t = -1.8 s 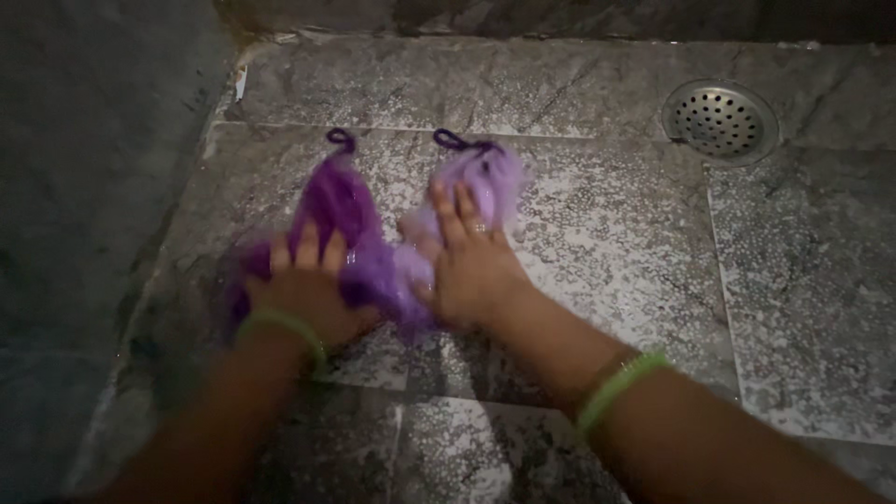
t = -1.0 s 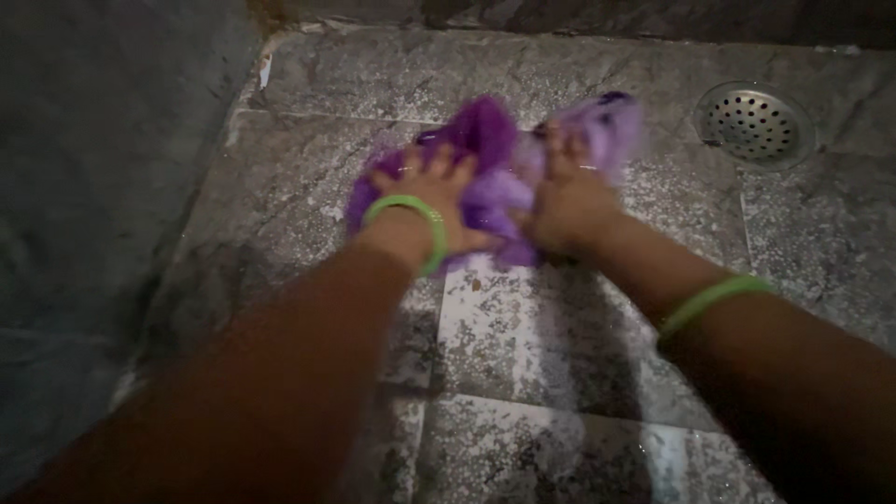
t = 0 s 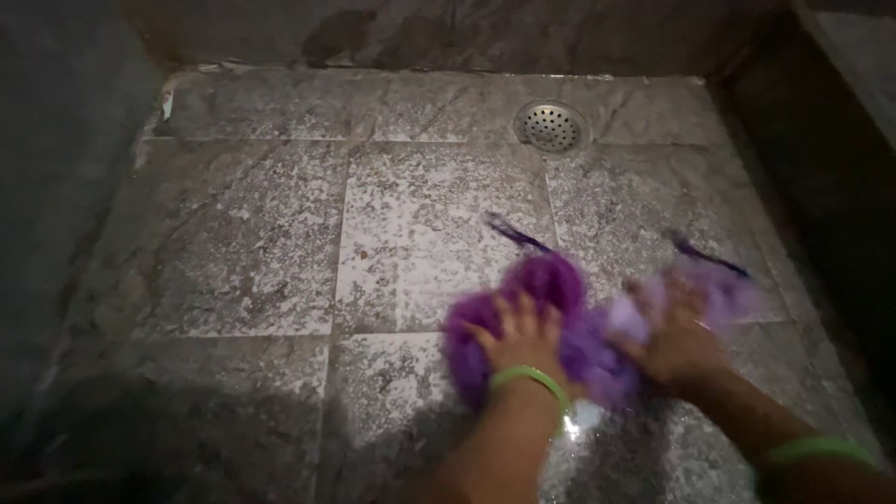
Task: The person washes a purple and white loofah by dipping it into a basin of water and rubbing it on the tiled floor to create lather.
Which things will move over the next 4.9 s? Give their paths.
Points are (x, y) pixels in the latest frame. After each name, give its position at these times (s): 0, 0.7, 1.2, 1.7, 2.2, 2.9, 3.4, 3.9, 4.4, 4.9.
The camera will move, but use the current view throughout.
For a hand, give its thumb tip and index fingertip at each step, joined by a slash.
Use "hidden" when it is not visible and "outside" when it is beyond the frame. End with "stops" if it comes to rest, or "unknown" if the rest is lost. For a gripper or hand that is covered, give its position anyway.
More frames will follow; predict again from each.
purple and white mesh loofah: (591, 336) (424, 334) (564, 309) outside (711, 395) (663, 355) (761, 438) (676, 362) outside (727, 336)
left hand: (590, 395)/(551, 300) (417, 369)/(375, 299) (571, 333)/(520, 276) outside/(868, 452) (701, 441)/(705, 353) (682, 391)/(640, 312) (749, 464)/(749, 404) (658, 357)/(638, 290) outside (719, 349)/(715, 291)
right hand: (608, 334)/(638, 286) (441, 356)/(459, 311) (595, 318)/(613, 272) outside (709, 419)/(771, 391) (690, 371)/(738, 337) (767, 455)/(787, 496) (723, 411)/(793, 394) outside (753, 336)/(805, 322)

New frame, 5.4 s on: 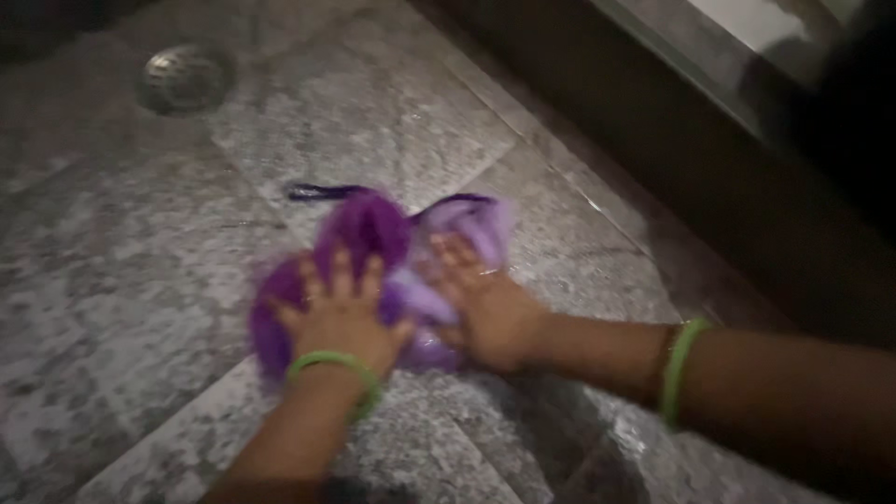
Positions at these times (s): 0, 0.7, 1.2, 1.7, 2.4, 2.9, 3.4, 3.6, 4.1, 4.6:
purple and white mesh loofah: (392, 291) (194, 480) hidden (63, 428) (143, 477) (95, 327) (159, 422) (139, 402) (17, 198) (9, 392)
left hand: (410, 322)/(372, 255) outside/(130, 473) unknown
right hand: (431, 334)/(418, 257) (226, 500)/(219, 459) outside (22, 499)/(150, 378) outside/(156, 404) (122, 323)/(87, 248) (209, 464)/(159, 358) (214, 457)/(120, 352) (93, 211)/(24, 138) (92, 408)/outside

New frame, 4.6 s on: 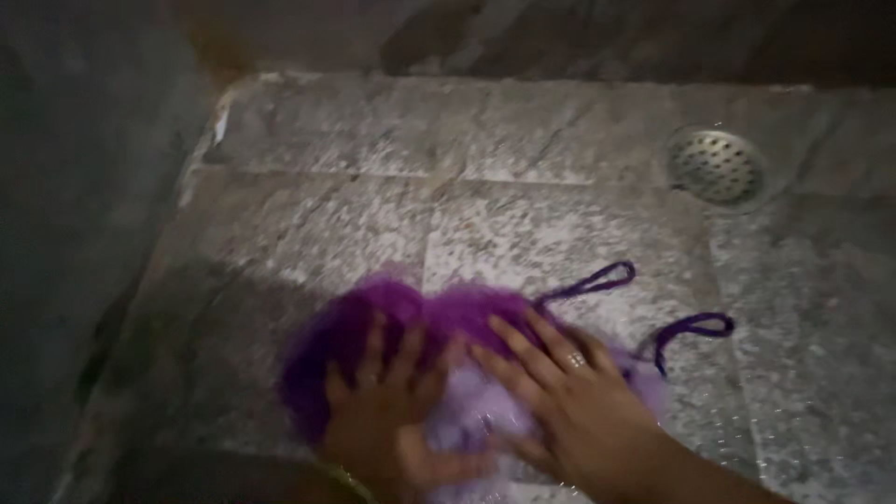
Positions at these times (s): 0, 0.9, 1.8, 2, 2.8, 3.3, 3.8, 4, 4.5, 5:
purple and white mesh loofah: (455, 381) (170, 406) (501, 293) (488, 202) (440, 391) (438, 218) (308, 360) (342, 446) outside (364, 495)
left hand: (494, 461)/(463, 327) (259, 402)/(156, 379) (532, 331)/(496, 252) (496, 224)/(476, 169) (487, 419)/(414, 330) (469, 265)/(436, 185) (346, 379)/(282, 314) (386, 465)/(320, 399) outside outside/(329, 429)
right hand: (495, 444)/(479, 344) (222, 411)/(178, 350) (518, 319)/(534, 243) (499, 224)/(523, 176) (492, 426)/(468, 326) (467, 240)/(478, 179) (331, 386)/(337, 310) (389, 477)/(382, 389) outside/(785, 484) outside

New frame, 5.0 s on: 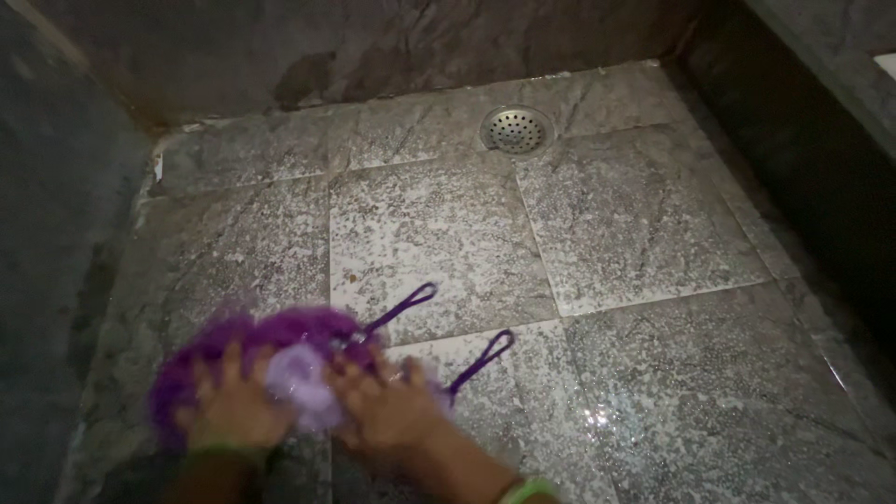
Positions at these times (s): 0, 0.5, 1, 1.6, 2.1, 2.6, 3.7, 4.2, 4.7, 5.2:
purple and white mesh loofah: (294, 375) (545, 360) (437, 264) (444, 244) (754, 344) (650, 329) (699, 340) (400, 313) (711, 328) (551, 324)
left hand: (306, 407)/(266, 352) (564, 418)/(549, 356) (399, 301)/(424, 254) (471, 265)/(433, 246) (708, 432)/(757, 388) (611, 379)/(634, 367) (623, 397)/(679, 355) (408, 324)/(377, 297) (707, 409)/(687, 359) (624, 353)/(596, 285)
right hand: (334, 430)/(331, 369) (591, 371)/(589, 355) (451, 283)/(486, 239) (480, 261)/(474, 227) (782, 372)/(813, 336) (685, 371)/(707, 350) (729, 390)/(747, 372) (445, 363)/(457, 311) (762, 370)/(791, 323) (648, 323)/(653, 304)

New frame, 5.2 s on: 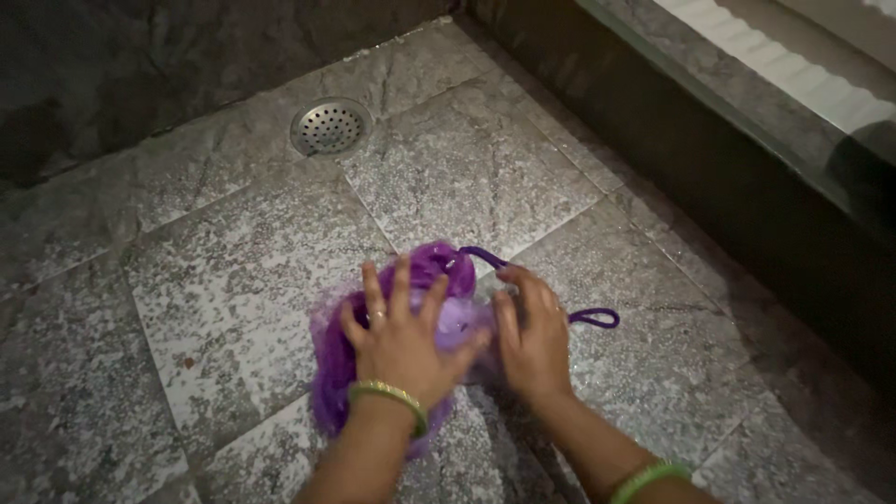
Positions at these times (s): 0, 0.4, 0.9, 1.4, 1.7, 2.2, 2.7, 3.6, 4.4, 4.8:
purple and white mesh loofah: (409, 336) (345, 317) (348, 381) (247, 364) (320, 394) (222, 371) (338, 364) (316, 385) (285, 355) (302, 372)
left hand: (481, 339)/(439, 279) (398, 331)/(387, 260) (408, 405)/(418, 324) (331, 378)/(295, 304) (397, 423)/(384, 340) (316, 376)/(276, 307) (409, 377)/(401, 321) (388, 432)/(343, 348) (369, 361)/(311, 294) (388, 378)/(331, 312)
right hand: (497, 298)/(499, 274) (400, 325)/(423, 274) (395, 402)/(426, 330) (324, 401)/(339, 327) (382, 418)/(402, 346) (308, 426)/(322, 345) (415, 365)/(420, 317) (355, 351)/(377, 299) (350, 387)/(385, 313) (384, 398)/(416, 320)

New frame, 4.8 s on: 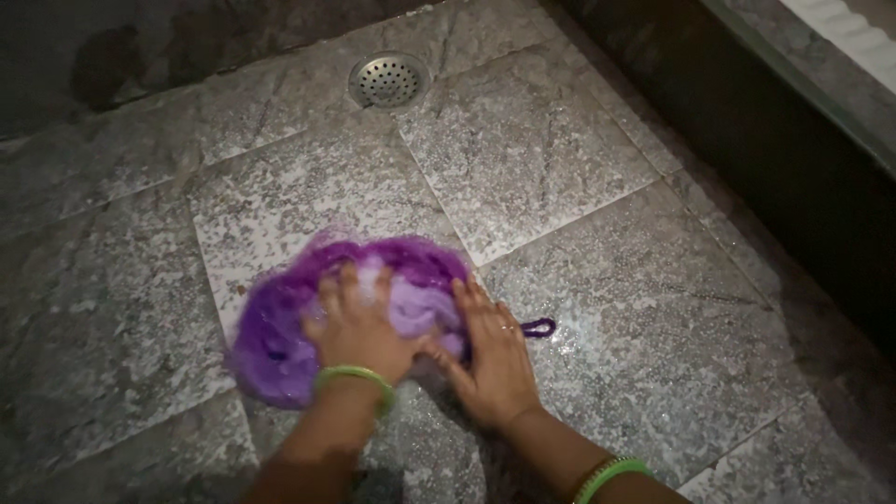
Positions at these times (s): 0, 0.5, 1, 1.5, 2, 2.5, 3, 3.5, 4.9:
purple and white mesh loofah: (356, 316) (372, 341) (340, 334) (396, 301) (315, 350) (309, 236) (348, 353) (335, 193) (342, 390)
left hand: (435, 331)/(384, 265) (432, 397)/(404, 312) (392, 368)/(362, 292) (464, 333)/(434, 253) (397, 380)/(339, 303) (362, 271)/(328, 210) (425, 399)/(384, 328) (390, 236)/(358, 199) (387, 459)/(359, 370)
right hand: (432, 348)/(465, 280) (430, 358)/(468, 285) (360, 357)/(382, 287) (436, 322)/(448, 255) (394, 413)/(368, 320) (363, 280)/(356, 209) (409, 426)/(367, 327) (400, 234)/(390, 178) (363, 482)/(324, 355)

